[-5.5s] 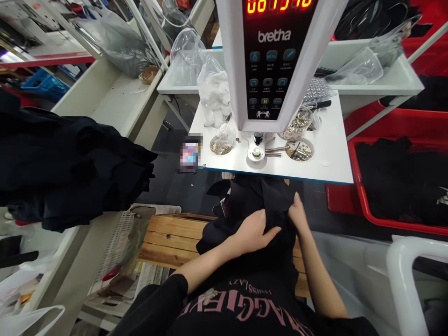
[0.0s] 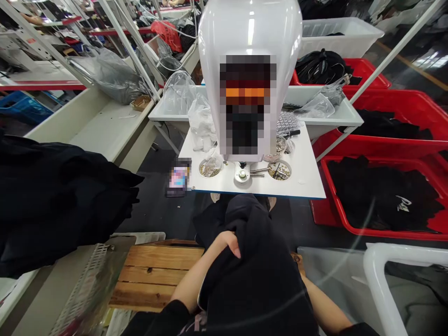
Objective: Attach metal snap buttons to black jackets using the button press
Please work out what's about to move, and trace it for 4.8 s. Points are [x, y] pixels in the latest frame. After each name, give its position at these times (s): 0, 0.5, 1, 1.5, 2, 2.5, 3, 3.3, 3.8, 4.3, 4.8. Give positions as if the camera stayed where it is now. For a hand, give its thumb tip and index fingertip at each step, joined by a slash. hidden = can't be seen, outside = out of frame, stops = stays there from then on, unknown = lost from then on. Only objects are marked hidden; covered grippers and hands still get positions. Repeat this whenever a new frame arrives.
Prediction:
black jacket: hidden [245, 251] [240, 254] [239, 241] [244, 242] stops
metal snap socket: hidden hidden hidden hidden hidden hidden hidden hidden [262, 172] [262, 173] [253, 171]

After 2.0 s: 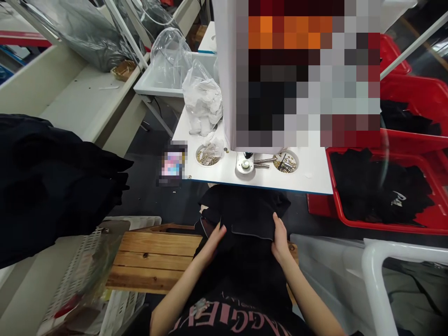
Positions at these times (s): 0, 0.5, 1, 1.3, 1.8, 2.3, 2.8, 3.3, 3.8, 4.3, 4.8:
metal snap socket: hidden hidden hidden hidden [267, 163] [267, 164] [259, 163] [245, 160] [245, 159] hidden hidden
left hand: [226, 225]/[232, 221] [217, 241]/[214, 225] [256, 226]/[258, 211] [255, 225]/[257, 211] unknown
right hand: [274, 213]/[268, 214] [277, 212]/[277, 208] [263, 233]/[257, 229] [277, 177]/[276, 166] [270, 171]/[265, 163] [270, 170]/[265, 165] [261, 167]/[260, 161] [255, 159]/[254, 158] [262, 154]/[258, 157] [308, 170]/[309, 162] [295, 144]/[293, 136]

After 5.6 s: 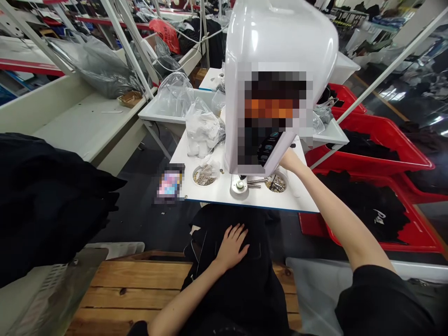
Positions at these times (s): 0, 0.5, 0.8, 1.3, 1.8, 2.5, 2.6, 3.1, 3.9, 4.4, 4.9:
metal snap button cap: hidden [262, 203] [257, 219] [255, 222] [256, 225] [247, 213] [243, 208] [240, 184] stops
left hand: [248, 244]/[249, 230] [253, 219]/[259, 216] [261, 225]/[259, 218] [259, 229]/[254, 218] [259, 228]/[255, 223] [247, 215]/[244, 212] [246, 211]/[239, 206] [241, 227]/[242, 224] [240, 227]/[242, 224] [240, 227]/[242, 224] [241, 248]/[242, 228]
right hand: [274, 157]/[270, 154] [266, 209]/[263, 194] [263, 224]/[254, 212] [268, 226]/[262, 219] [262, 227]/[258, 225] [248, 213]/[247, 213] [246, 207]/[245, 207] [241, 182]/[242, 183] [241, 182]/[242, 184] [241, 182]/[242, 185] [248, 198]/[245, 197]

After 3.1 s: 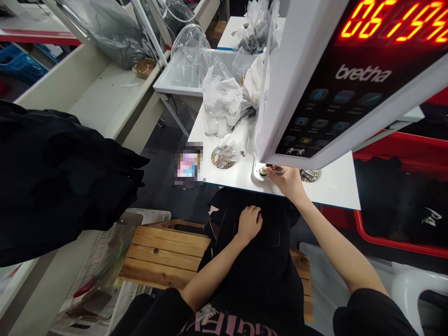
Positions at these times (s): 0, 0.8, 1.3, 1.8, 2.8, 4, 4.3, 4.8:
black jacket: [255, 247] [256, 247] [254, 247] [254, 249] [261, 268] [268, 278] [270, 272] [273, 265]
left hand: [260, 215]/[261, 212] [259, 215]/[262, 211] [259, 215]/[262, 211] [259, 236]/[262, 216] [262, 227]/[262, 225] [279, 245]/[271, 238] [274, 235]/[272, 231] [273, 229]/[273, 226]
right hand: [267, 169]/[268, 170] [266, 170]/[267, 171] [267, 170]/[266, 173] [275, 190]/[271, 188] [294, 233]/[283, 233] [292, 253]/[290, 233] [293, 233]/[287, 230] [298, 224]/[294, 232]

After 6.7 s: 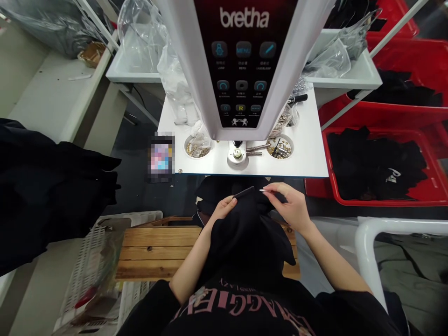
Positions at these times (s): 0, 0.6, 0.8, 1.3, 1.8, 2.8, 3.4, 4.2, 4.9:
black jacket: [246, 233] [246, 235] [245, 235] [246, 234] [244, 233] [233, 215] [235, 206] [239, 208] [241, 211]
white tailor's chalk: [262, 190] [256, 195] [255, 190] [256, 193] [307, 161] [302, 159] stops
left hand: [238, 199]/[240, 200] [239, 201]/[241, 202] [239, 201]/[241, 202] [238, 201]/[241, 201] [236, 201]/[238, 196] [229, 161]/[229, 162] [227, 149]/[229, 150] [228, 151]/[231, 146] [237, 156]/[234, 150]
right hand: [268, 193]/[265, 189] [263, 197]/[257, 195] [263, 195]/[258, 193] [262, 198]/[257, 194] [311, 158]/[311, 156] [244, 161]/[245, 160] [242, 147]/[244, 136] [244, 150]/[240, 152] [243, 150]/[244, 159]

